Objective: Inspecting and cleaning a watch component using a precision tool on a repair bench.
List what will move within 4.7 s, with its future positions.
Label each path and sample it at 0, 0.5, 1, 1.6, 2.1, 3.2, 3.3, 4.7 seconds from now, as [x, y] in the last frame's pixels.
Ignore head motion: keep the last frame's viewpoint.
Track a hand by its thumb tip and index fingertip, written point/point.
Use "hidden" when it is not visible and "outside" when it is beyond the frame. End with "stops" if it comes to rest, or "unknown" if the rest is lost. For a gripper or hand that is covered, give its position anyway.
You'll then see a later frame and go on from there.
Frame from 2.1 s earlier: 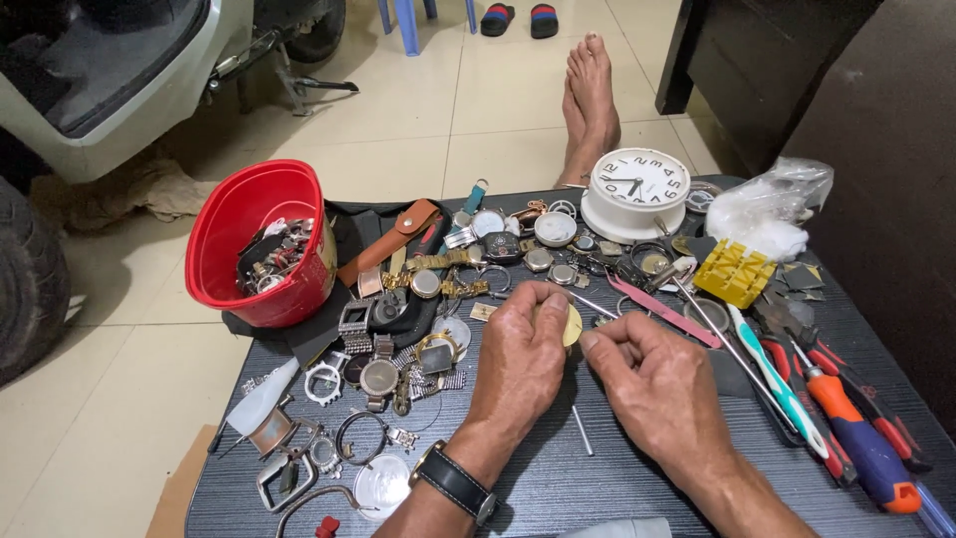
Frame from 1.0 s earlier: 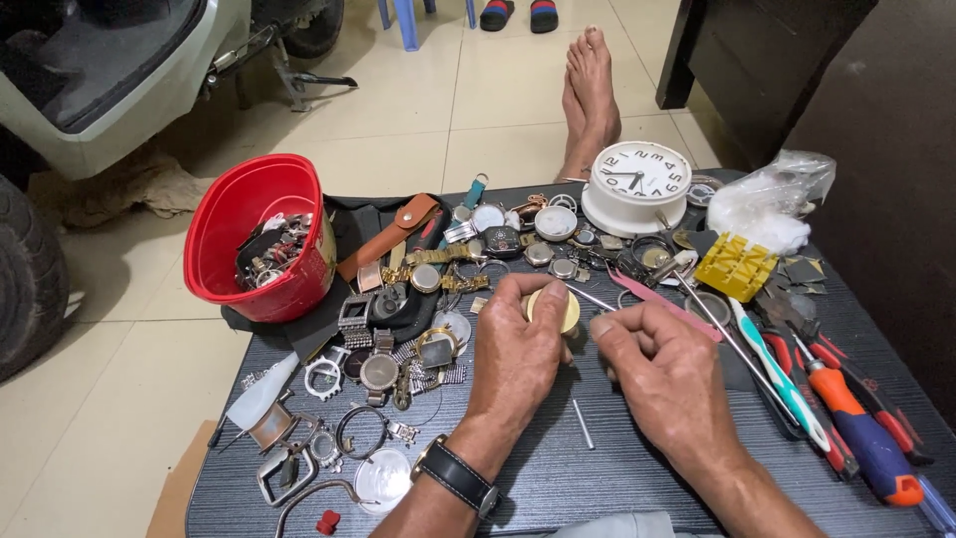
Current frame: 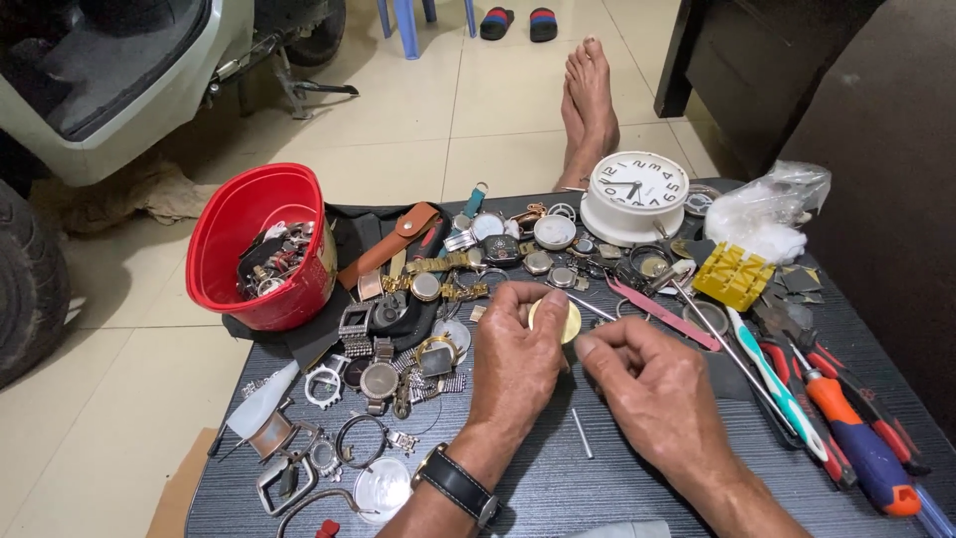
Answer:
left hand: [561, 301]/[557, 302] [572, 313]/[565, 297] [567, 312]/[570, 300] [562, 308]/[565, 297] [559, 307]/[563, 296] [558, 306]/[569, 299] [558, 305]/[568, 297] [574, 317]/[575, 302]
right hand: [586, 354]/[584, 359] [592, 341]/[592, 353] [589, 350]/[594, 360] [588, 357]/[588, 361] [584, 361]/[587, 369] [590, 346]/[595, 353] [595, 342]/[598, 345] [616, 335]/[624, 312]

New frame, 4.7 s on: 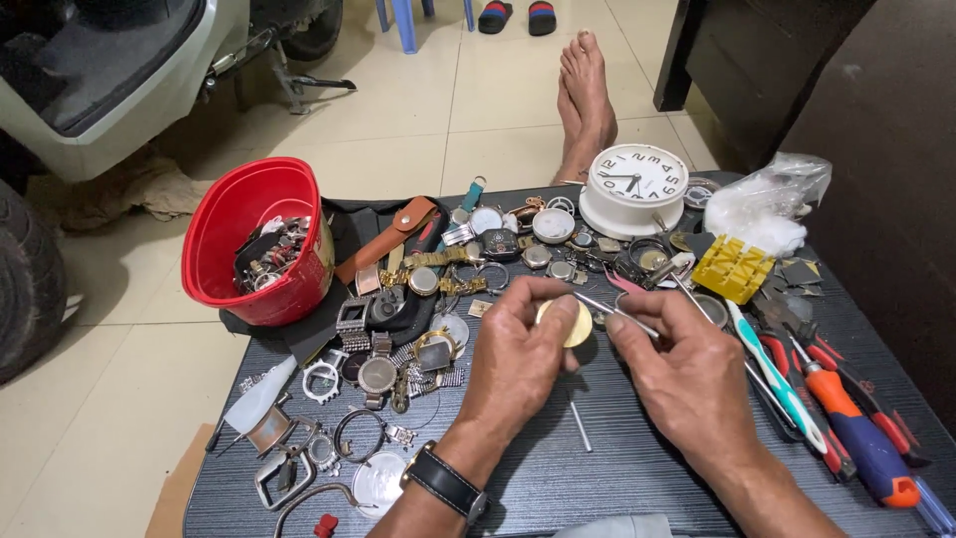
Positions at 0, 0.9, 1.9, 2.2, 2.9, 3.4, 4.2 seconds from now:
round gold watch dial: [566, 321] [573, 309] [587, 318] stops
left hand: [574, 310]/[575, 295] [570, 320]/[568, 281] [575, 333]/[584, 292] [580, 333]/[587, 292] [574, 334]/[585, 297] [576, 331]/[588, 292] [569, 328]/[596, 300]
right hand: [616, 329]/[624, 306] [607, 328]/[604, 320] [613, 328]/[614, 314] stops

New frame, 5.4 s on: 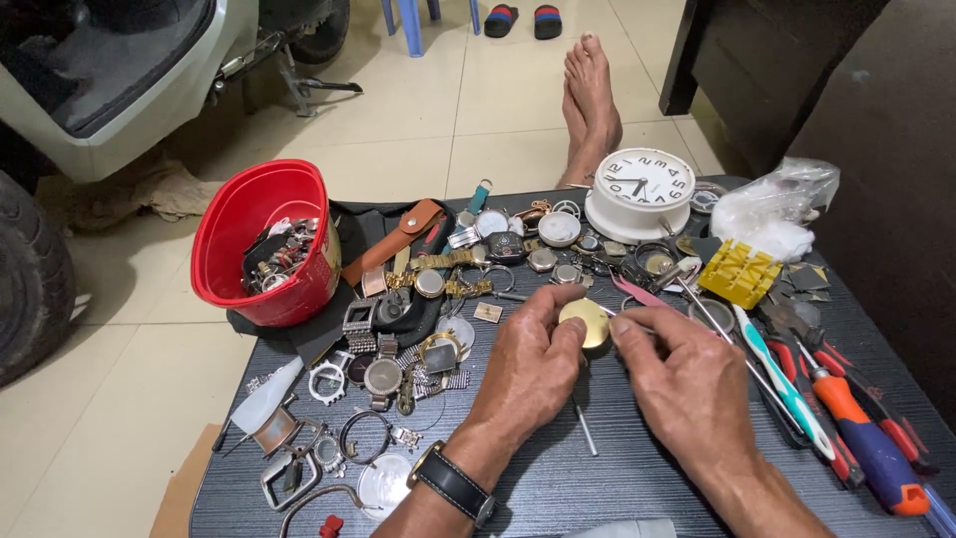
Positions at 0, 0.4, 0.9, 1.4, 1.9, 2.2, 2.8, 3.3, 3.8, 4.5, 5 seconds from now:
small metal precision screwdriver: [642, 330] hidden hidden hidden hidden hidden hidden hidden [626, 340] stops
right hand: [623, 332]/[627, 318] [618, 334]/[616, 321] [612, 331]/[611, 320] [614, 335]/[611, 322] [615, 333]/[613, 324] [610, 339]/[607, 333] [614, 338]/[610, 327] [611, 340]/[610, 335] stops

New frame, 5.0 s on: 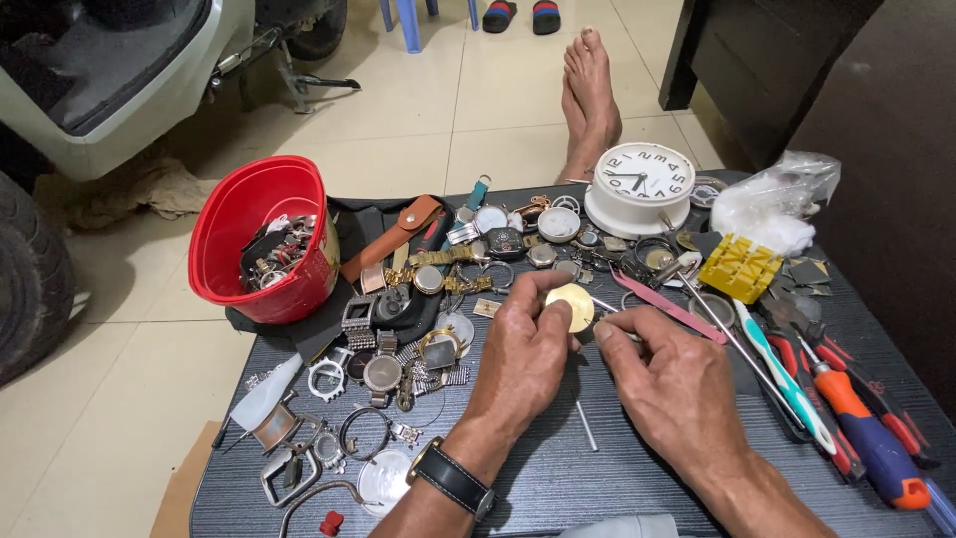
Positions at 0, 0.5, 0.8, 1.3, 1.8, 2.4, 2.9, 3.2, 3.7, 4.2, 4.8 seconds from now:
left hand: [560, 310]/[571, 278] [573, 315]/[565, 286] [568, 313]/[567, 285] [568, 313]/[576, 282] [572, 319]/[584, 290] [564, 311]/[574, 284] [571, 318]/[561, 274] [574, 318]/[570, 285] [577, 322]/[578, 293] [583, 330]/[581, 298] [582, 325]/[586, 300]

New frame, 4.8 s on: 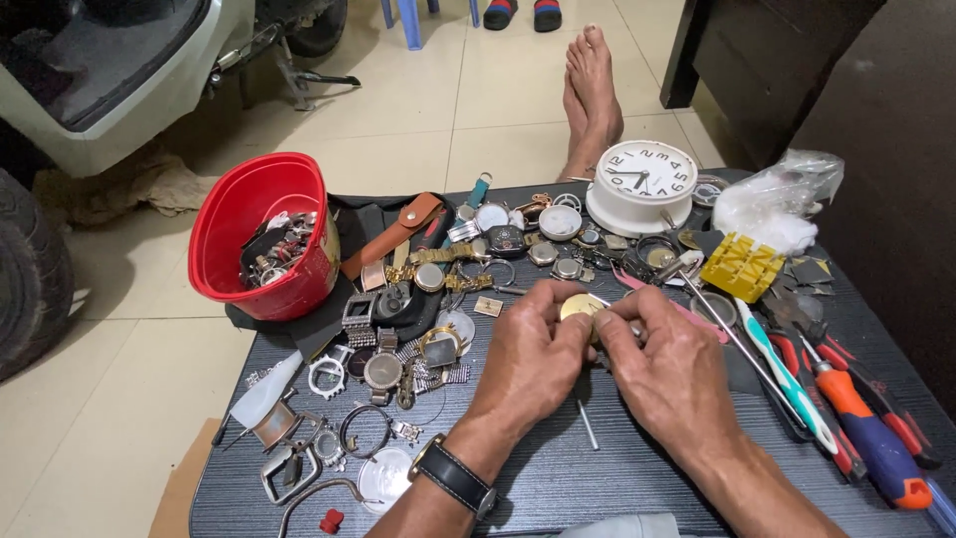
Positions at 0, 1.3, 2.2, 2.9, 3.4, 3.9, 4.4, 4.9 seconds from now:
round gold watch dial: [583, 312] [563, 300] [564, 302] [566, 307] [565, 304] [573, 309] stops
left hand: [584, 323]/[588, 299] [564, 307]/[557, 281] [567, 308]/[559, 285] [571, 311]/[563, 288] [567, 310]/[562, 284] [575, 315]/[574, 292] stops

